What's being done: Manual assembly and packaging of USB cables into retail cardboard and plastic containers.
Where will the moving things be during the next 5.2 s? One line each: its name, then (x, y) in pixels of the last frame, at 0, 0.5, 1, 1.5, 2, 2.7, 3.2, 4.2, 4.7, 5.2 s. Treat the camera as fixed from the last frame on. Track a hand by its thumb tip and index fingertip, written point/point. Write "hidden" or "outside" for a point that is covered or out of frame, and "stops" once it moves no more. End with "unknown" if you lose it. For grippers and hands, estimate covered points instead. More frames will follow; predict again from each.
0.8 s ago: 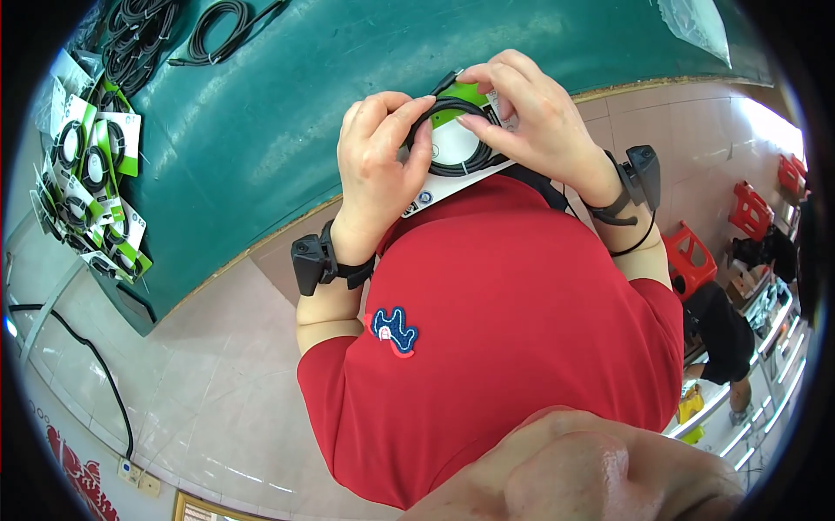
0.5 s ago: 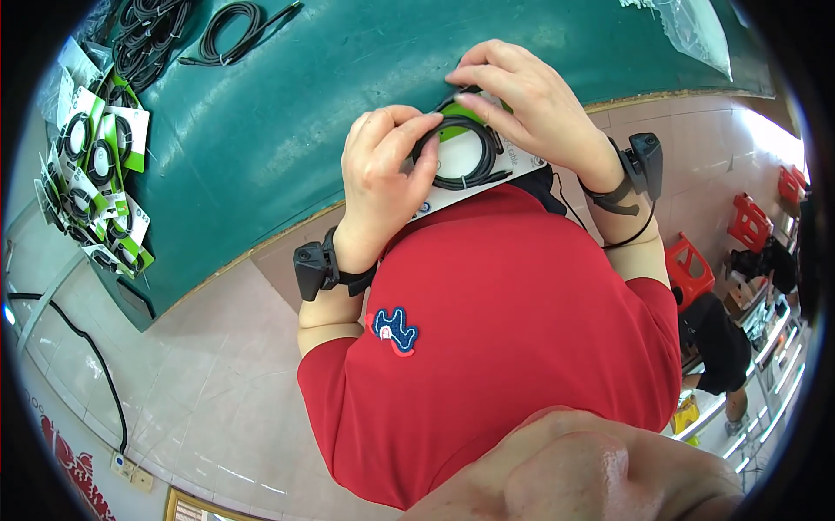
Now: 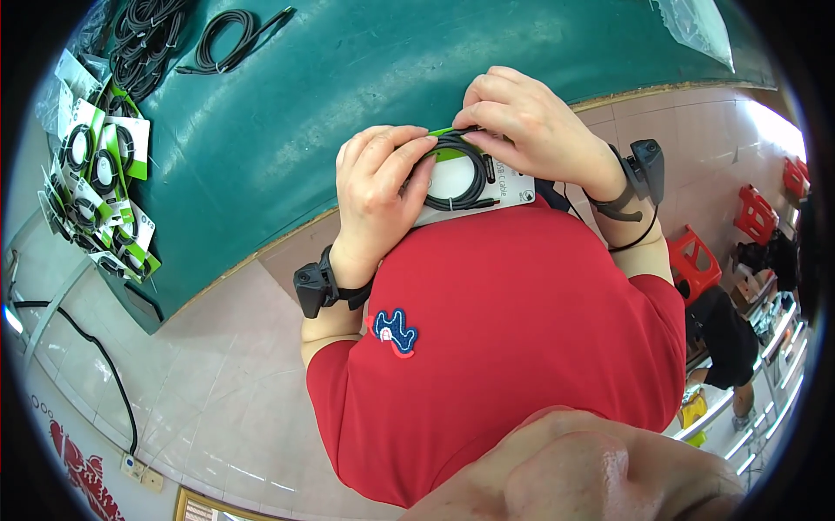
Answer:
green and white retail card with coiled black USB cable: (455, 175) (441, 144) (420, 114) (438, 122) (444, 122) (448, 125) (448, 131) (444, 147) stops
white zip tie: hidden hidden hidden hidden hidden outside outside (428, 88) (428, 89) (427, 95)
left hand: (423, 156)/(430, 142) (413, 147)/(421, 135) (401, 129)/(405, 114) (401, 139)/(408, 132) (401, 144)/(409, 142) (404, 146)/(410, 145) (403, 153)/(411, 152) (426, 195)/(434, 188) (424, 198)/(431, 185) (423, 198)/(425, 189)
right hand: (473, 137)/(468, 123) (466, 133)/(461, 110) (449, 103)/(441, 78) (474, 107)/(467, 80) outside outside outside (414, 51)/(414, 61) (412, 53)/(414, 61) (412, 60)/(412, 65)

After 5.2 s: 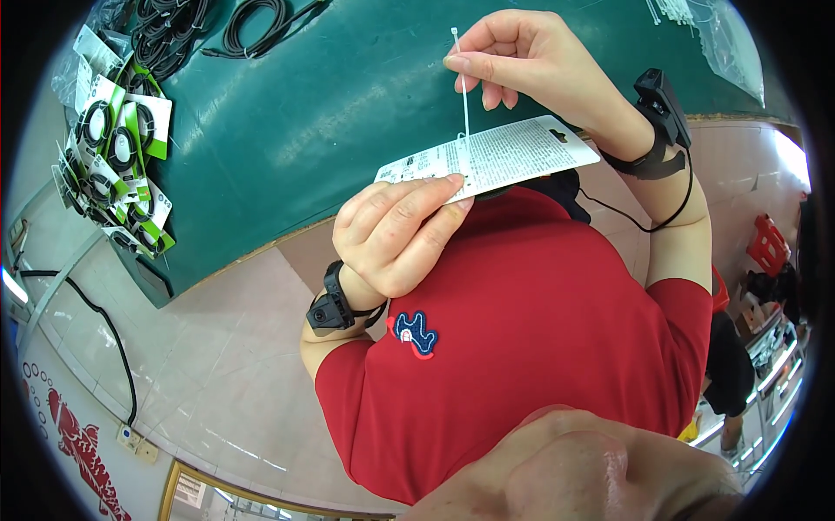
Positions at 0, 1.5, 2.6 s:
green and white retail card with coiled black USB cable: (479, 159) (483, 145) (457, 101)
white zip tie: (465, 100) (458, 177) (483, 161)
left hand: (452, 205)/(456, 198) (435, 167)/(433, 168) (420, 132)/(423, 132)
right hand: (452, 63)/(451, 68) (470, 56)/(464, 53) (506, 147)/(488, 160)

